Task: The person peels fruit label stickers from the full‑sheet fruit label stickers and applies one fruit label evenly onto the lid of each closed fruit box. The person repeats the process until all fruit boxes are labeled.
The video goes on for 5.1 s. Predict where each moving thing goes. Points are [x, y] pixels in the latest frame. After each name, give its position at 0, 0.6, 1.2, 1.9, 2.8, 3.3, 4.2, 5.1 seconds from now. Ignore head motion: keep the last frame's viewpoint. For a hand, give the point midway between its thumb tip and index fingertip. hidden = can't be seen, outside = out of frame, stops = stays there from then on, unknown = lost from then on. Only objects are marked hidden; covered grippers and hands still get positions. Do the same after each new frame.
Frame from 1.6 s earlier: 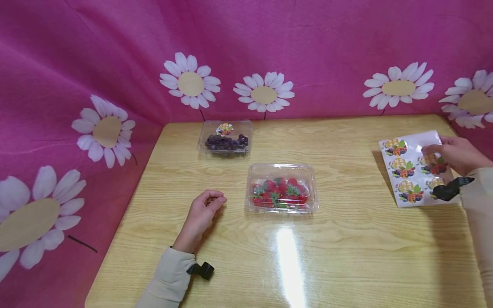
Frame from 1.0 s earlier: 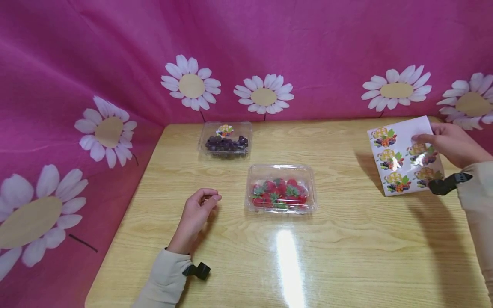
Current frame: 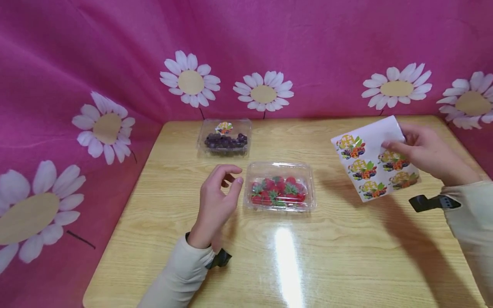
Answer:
white sheet of fruit stickers: [375, 159] [362, 169] [340, 186] [332, 189] [327, 196] stops
colorful fruit label sticker: [351, 147] [336, 163] [314, 182] [307, 184] [312, 191] [315, 191] [315, 192] [313, 186]
left hand: [245, 174] [288, 167] [306, 173] [304, 175] [312, 181] [314, 185] [311, 185] [310, 180]
right hand: [377, 142] [366, 157] [343, 173] [334, 179] [319, 180] [322, 181] [314, 186] [318, 178]

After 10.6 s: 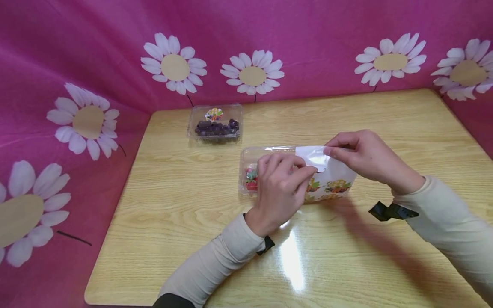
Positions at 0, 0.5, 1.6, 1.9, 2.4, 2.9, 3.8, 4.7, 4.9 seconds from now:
white sheet of fruit stickers: [325, 174] [328, 173] [354, 165] [369, 153] [388, 161] [373, 149] hidden [368, 146] [368, 146]
colorful fruit label sticker: [315, 168] [316, 172] hidden hidden hidden hidden hidden [276, 160] [276, 158]
left hand: [315, 170] [316, 176] [290, 169] [283, 168] [277, 167] [271, 162] [273, 158] [277, 156] [276, 153]
right hand: [324, 153] [330, 148] [360, 140] [374, 136] [381, 131] [367, 115] unknown

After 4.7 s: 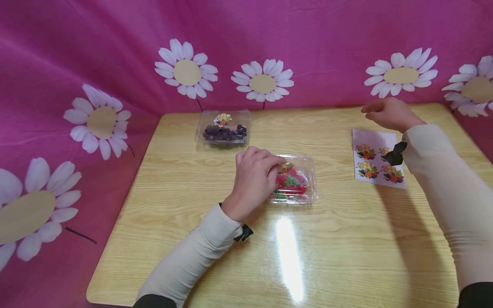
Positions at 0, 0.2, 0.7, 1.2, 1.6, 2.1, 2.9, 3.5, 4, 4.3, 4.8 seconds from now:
colorful fruit label sticker: [284, 167] [285, 165] [288, 173] [290, 177] [290, 180] [297, 177] [303, 160] [298, 164] [288, 172] [287, 173] [285, 177]
left hand: [285, 163] [284, 160] [285, 155] [286, 156] [286, 157] [272, 147] [261, 165] [264, 167] [277, 168] [277, 173] [274, 176]
right hand: [360, 115] [347, 118] [314, 159] [302, 174] [302, 178] [310, 177] [314, 167] [309, 166] [300, 173] [300, 175] [300, 177]

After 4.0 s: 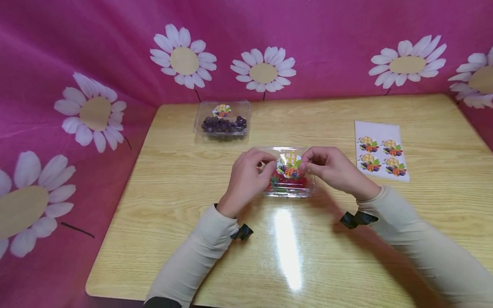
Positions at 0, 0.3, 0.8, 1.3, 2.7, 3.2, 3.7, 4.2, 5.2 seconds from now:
left hand: [277, 162] [277, 167] [274, 170] [270, 166] [267, 163] stops

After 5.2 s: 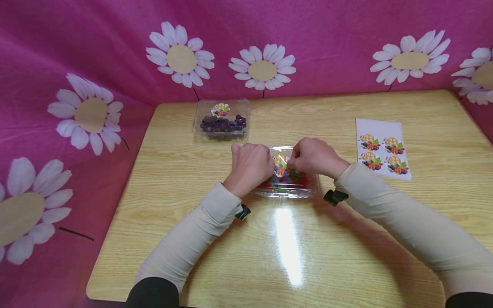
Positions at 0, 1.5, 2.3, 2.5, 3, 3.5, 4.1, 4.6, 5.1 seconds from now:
left hand: [267, 163] [267, 162] [268, 162] [267, 162] [267, 161] [268, 162] [269, 162] [272, 160] [281, 169]

